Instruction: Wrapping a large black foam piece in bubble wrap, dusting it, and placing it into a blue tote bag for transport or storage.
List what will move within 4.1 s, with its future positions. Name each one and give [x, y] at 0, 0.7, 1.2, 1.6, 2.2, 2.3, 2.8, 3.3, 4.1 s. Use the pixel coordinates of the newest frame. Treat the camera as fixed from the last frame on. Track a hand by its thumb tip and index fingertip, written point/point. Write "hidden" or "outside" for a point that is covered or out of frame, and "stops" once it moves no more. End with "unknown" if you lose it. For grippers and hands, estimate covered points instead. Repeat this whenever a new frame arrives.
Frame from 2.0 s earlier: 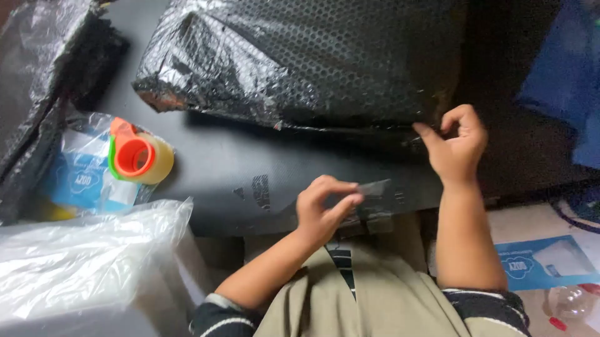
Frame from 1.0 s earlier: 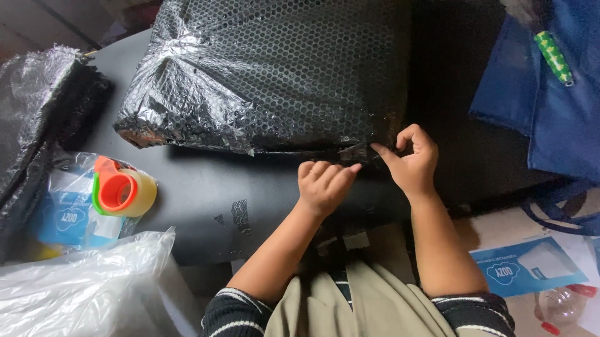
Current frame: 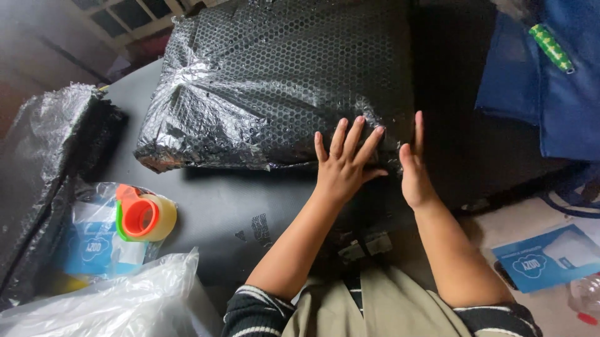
black bubble-wrapped package: [286, 84] [258, 109] [303, 108] [328, 111] [311, 109] [309, 107] [303, 105] stops
left hand: [391, 171]/[381, 129] [340, 266]/[296, 212] [254, 216]/[240, 200] [292, 225]/[271, 183] [291, 196]/[284, 175] [313, 193]/[316, 175] [315, 174]/[313, 177] [251, 154]/[264, 146] [320, 184]/[319, 193]
right hand: [403, 142]/[417, 112] [379, 54]/[388, 42] [386, 160]/[416, 168] [312, 289]/[285, 261] [382, 237]/[365, 224] [378, 236]/[371, 226] [389, 249]/[379, 246] [330, 114]/[336, 103] [373, 138]/[405, 72]

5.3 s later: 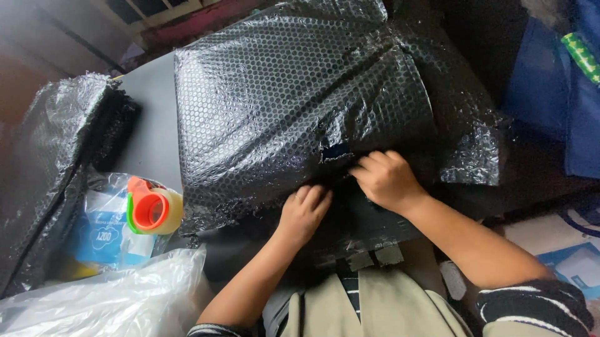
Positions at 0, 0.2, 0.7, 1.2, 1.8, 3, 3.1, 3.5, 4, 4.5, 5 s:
left hand: [327, 200]/[330, 197] [343, 216]/[341, 220] [333, 201]/[342, 193] [315, 195]/[321, 195] [315, 200]/[319, 194] [319, 179]/[321, 177] [318, 179]/[324, 175] [317, 180]/[326, 175] [318, 182]/[320, 181] [317, 175]/[335, 170] [317, 168]/[329, 155]
right hand: [356, 173]/[355, 175] [361, 178]/[354, 174] [364, 170]/[355, 173] [359, 175]/[347, 172] [326, 201]/[338, 187] [355, 150]/[353, 158] [355, 142]/[353, 153] [377, 163]/[369, 166] [336, 170]/[339, 163] [336, 151]/[315, 148] [327, 147]/[301, 126]

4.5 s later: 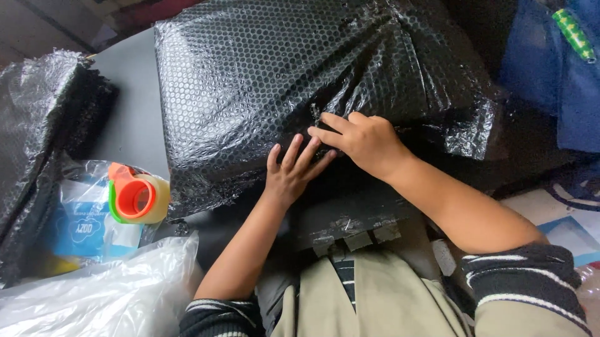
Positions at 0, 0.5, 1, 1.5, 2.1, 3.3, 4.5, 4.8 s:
black bubble-wrapped package: [319, 84] [316, 87] [314, 91] [309, 95] [306, 94] [306, 87] [322, 89] [320, 91]
clear tape strip: [386, 230] [386, 230] [386, 230] [388, 233] [368, 238] [323, 151] hidden hidden
left hand: [314, 157]/[334, 150] [314, 149]/[327, 134] [303, 146]/[316, 131] [300, 141]/[313, 125] [304, 152]/[311, 128] [314, 150]/[313, 135] [186, 183]/[151, 171] [202, 184]/[181, 171]
right hand: [335, 130]/[313, 127] [324, 127]/[298, 103] [385, 161]/[384, 144] [401, 236]/[404, 230] [385, 239]/[385, 240] [313, 139]/[315, 125] [327, 180]/[319, 171] [315, 193]/[311, 180]

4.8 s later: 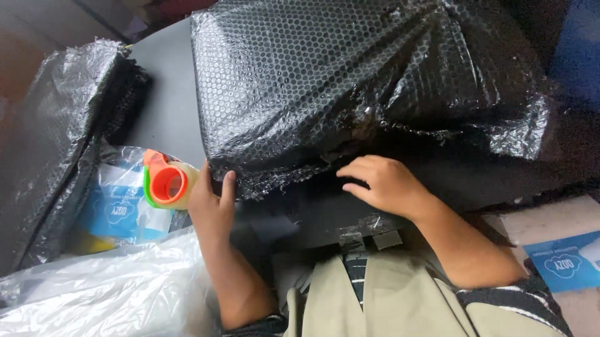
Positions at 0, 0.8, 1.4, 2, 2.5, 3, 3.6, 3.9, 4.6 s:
black bubble-wrapped package: [356, 80] [366, 74] [359, 70] [358, 69] [361, 68] [362, 65] [363, 68] [363, 68] [367, 74]
left hand: [233, 170]/[212, 156] [269, 213]/[265, 216] [279, 201]/[287, 191] [276, 193]/[290, 186] [292, 199]/[289, 178] [284, 181]/[289, 179] [284, 173]/[280, 164] stops
right hand: [344, 185]/[340, 171] [327, 179]/[334, 189] [295, 198]/[288, 198] [305, 186]/[312, 188] [300, 176]/[304, 180] [295, 176]/[288, 177] [285, 156]/[286, 164] [310, 179]/[303, 175] [345, 152]/[350, 159]

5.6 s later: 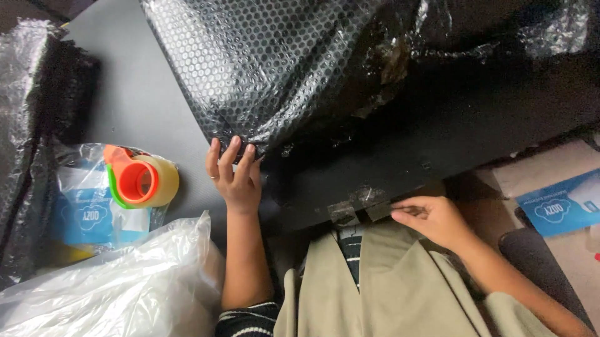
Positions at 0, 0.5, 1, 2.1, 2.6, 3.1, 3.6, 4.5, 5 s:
black bubble-wrapped package: [337, 47] [339, 49] [337, 43] [329, 54] [330, 43] [337, 42] [328, 39] [306, 28] [290, 39]
clear tape strip: [378, 209] [367, 208] [283, 174] [263, 161] hidden hidden hidden hidden hidden
left hand: [260, 156]/[253, 147] [260, 154]/[253, 144] [260, 156]/[253, 146] [255, 156]/[254, 146] [265, 154]/[254, 144] [220, 158]/[200, 146] [271, 145]/[291, 129] [391, 140]/[408, 133] [373, 158]/[372, 160]
right hand: [393, 214]/[395, 207] [376, 220]/[375, 221] [296, 180]/[299, 175] [273, 161]/[262, 151] [277, 188]/[261, 160] [552, 85]/[563, 66] [461, 119]/[462, 109] [436, 144]/[446, 134] [361, 198]/[392, 157]

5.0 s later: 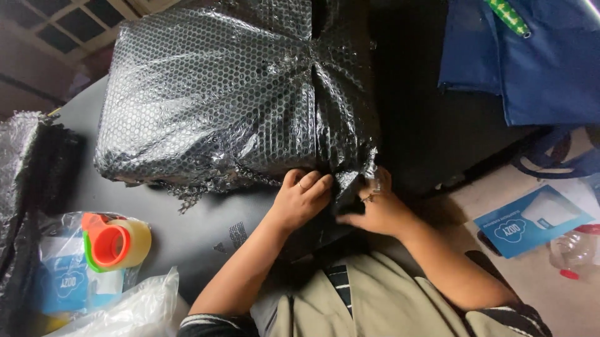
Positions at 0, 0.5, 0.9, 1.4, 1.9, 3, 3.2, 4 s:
left hand: [330, 187]/[330, 189] [348, 190]/[352, 186] [347, 189]/[351, 183] [346, 190]/[351, 184] [354, 191]/[357, 187] [369, 164]/[368, 161] [356, 156]/[357, 149] [283, 252]/[286, 259]
right hand: [329, 224]/[350, 183] [401, 181]/[425, 157] [377, 186]/[386, 175] [388, 164]/[392, 157] [370, 177]/[372, 177] [371, 157]/[380, 163] [355, 160]/[371, 161] [360, 165]/[361, 154]

